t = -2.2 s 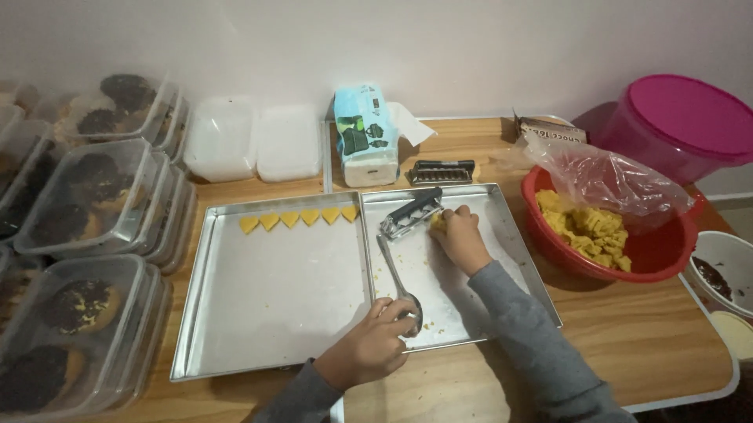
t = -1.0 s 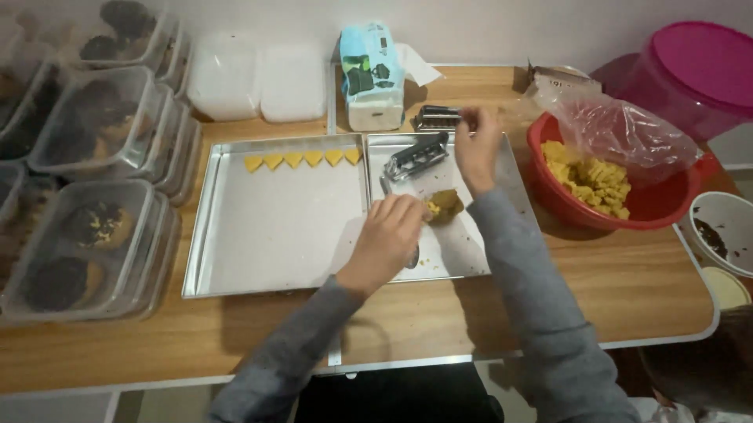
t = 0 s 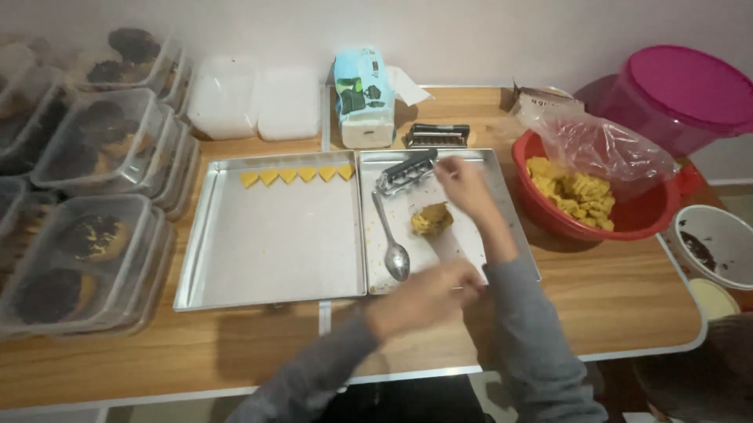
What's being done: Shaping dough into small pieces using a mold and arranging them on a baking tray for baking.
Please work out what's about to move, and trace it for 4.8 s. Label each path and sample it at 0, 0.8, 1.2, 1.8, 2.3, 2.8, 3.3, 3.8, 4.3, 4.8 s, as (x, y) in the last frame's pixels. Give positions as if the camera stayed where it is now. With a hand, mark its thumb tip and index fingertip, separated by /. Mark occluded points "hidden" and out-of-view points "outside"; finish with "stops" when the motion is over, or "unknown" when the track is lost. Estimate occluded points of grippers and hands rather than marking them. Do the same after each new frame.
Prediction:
left hand: (475, 299)/(478, 283) (416, 221)/(426, 205) (416, 222)/(427, 198) (422, 218)/(432, 201) (419, 224)/(433, 199) (417, 229)/(432, 201) (416, 227)/(430, 200) (422, 225)/(427, 203) (424, 218)/(426, 208) (417, 249)/(419, 246)
right hand: (436, 168)/(436, 162) (442, 222)/(432, 198) (447, 234)/(433, 196) (441, 230)/(432, 210) (440, 221)/(433, 208) (440, 222)/(435, 210) (440, 224)/(435, 208) (441, 223)/(435, 210) (436, 233)/(434, 211) (442, 210)/(436, 193)

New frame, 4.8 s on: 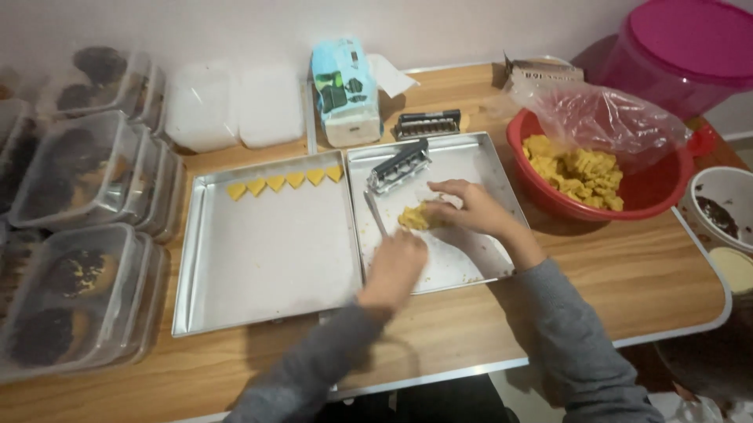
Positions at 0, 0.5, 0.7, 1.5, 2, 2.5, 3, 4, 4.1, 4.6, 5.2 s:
left hand: (411, 249)/(414, 245) (437, 303)/(440, 307) (432, 302)/(435, 310) (432, 302)/(437, 308) (434, 304)/(438, 308) stops
right hand: (432, 207)/(425, 190) (416, 228)/(408, 208) (421, 226)/(405, 214) (418, 225)/(406, 224) (408, 226)/(403, 224) (417, 221)/(398, 211) (416, 222)/(407, 204) (436, 208)/(435, 194) (436, 212)/(436, 203) (447, 221)/(431, 201) (441, 214)/(431, 207)

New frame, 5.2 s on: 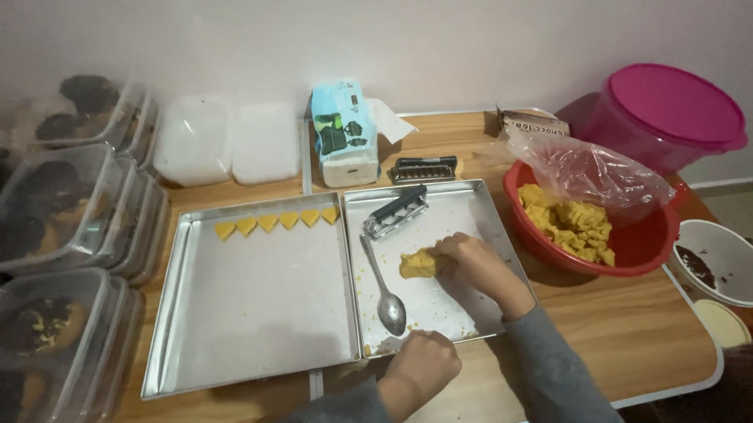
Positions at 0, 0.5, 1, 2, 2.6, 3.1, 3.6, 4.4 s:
right hand: (440, 263)/(430, 256) (436, 257)/(423, 245) (433, 273)/(418, 254) (458, 276)/(438, 252) (449, 274)/(438, 244) (446, 266)/(446, 266) (467, 277)/(446, 234) (446, 273)/(440, 226)

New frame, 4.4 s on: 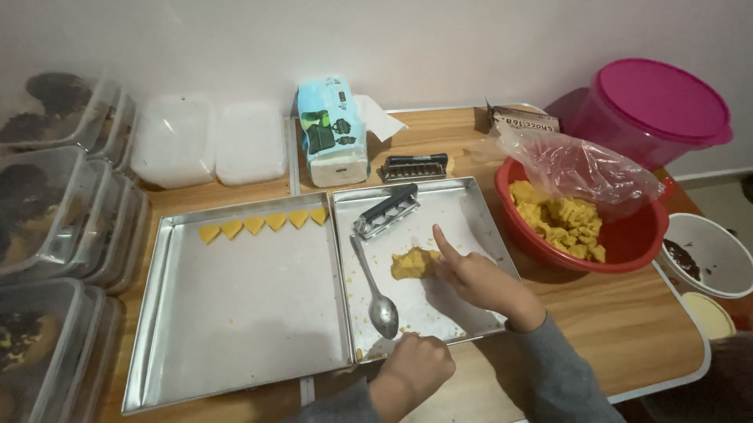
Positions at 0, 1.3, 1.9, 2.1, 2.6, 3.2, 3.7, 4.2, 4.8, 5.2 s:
right hand: (440, 274)/(434, 226) (423, 253)/(414, 244) (421, 276)/(399, 255) (427, 279)/(398, 254) (404, 276)/(393, 270) (417, 268)/(411, 262) (430, 268)/(411, 249) (423, 276)/(412, 251) (431, 269)/(412, 251) (413, 265)/(409, 259)

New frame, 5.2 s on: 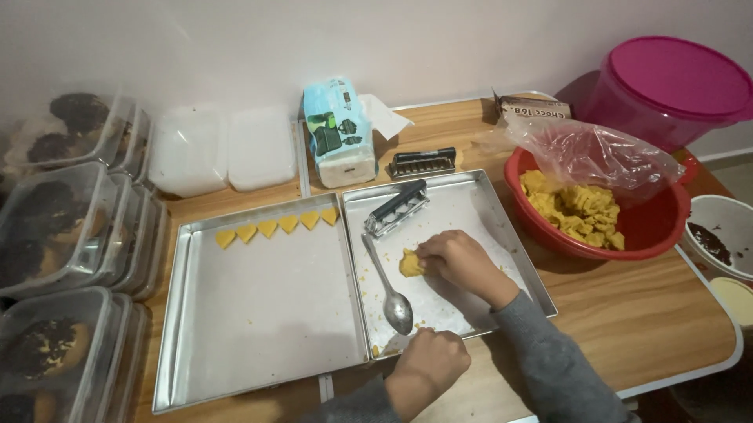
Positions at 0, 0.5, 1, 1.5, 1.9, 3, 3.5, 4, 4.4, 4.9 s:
right hand: (423, 263)/(418, 256) (430, 266)/(418, 245) (442, 265)/(436, 251) (452, 266)/(440, 249) (453, 267)/(441, 249) (464, 258)/(453, 262) (470, 251)/(459, 237) (429, 256)/(457, 243) (439, 253)/(453, 241) (426, 273)/(417, 252)

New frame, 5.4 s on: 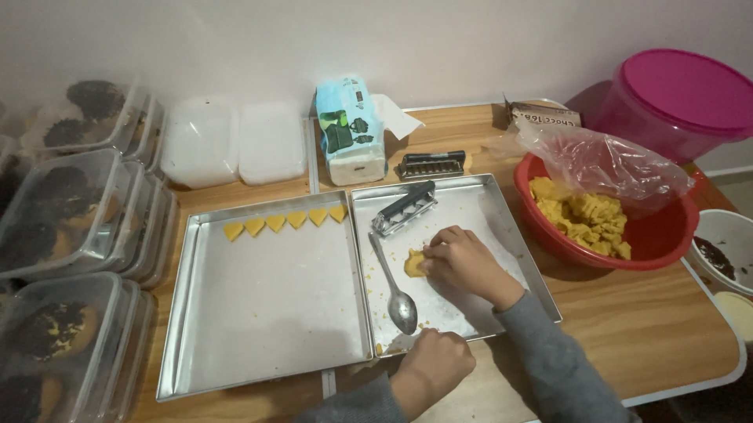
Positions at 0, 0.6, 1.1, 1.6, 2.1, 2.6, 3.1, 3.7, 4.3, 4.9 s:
small lump of yellow dough: (426, 263) (426, 263) (430, 263) (431, 262) (433, 262) (435, 262) (436, 261) (443, 259) stops
metal spoon: (393, 287) (393, 287) (393, 287) (393, 287) (393, 287) (393, 287) (393, 287) (390, 288) (384, 285) (492, 248)
right hand: (425, 266)/(424, 258) (427, 257)/(425, 254) (442, 272)/(434, 261) (441, 273)/(440, 266) (444, 270)/(435, 249) (470, 259)/(461, 241) (459, 255)/(462, 257) (407, 277)/(392, 272) (391, 274)/(373, 283) (495, 255)/(477, 220)

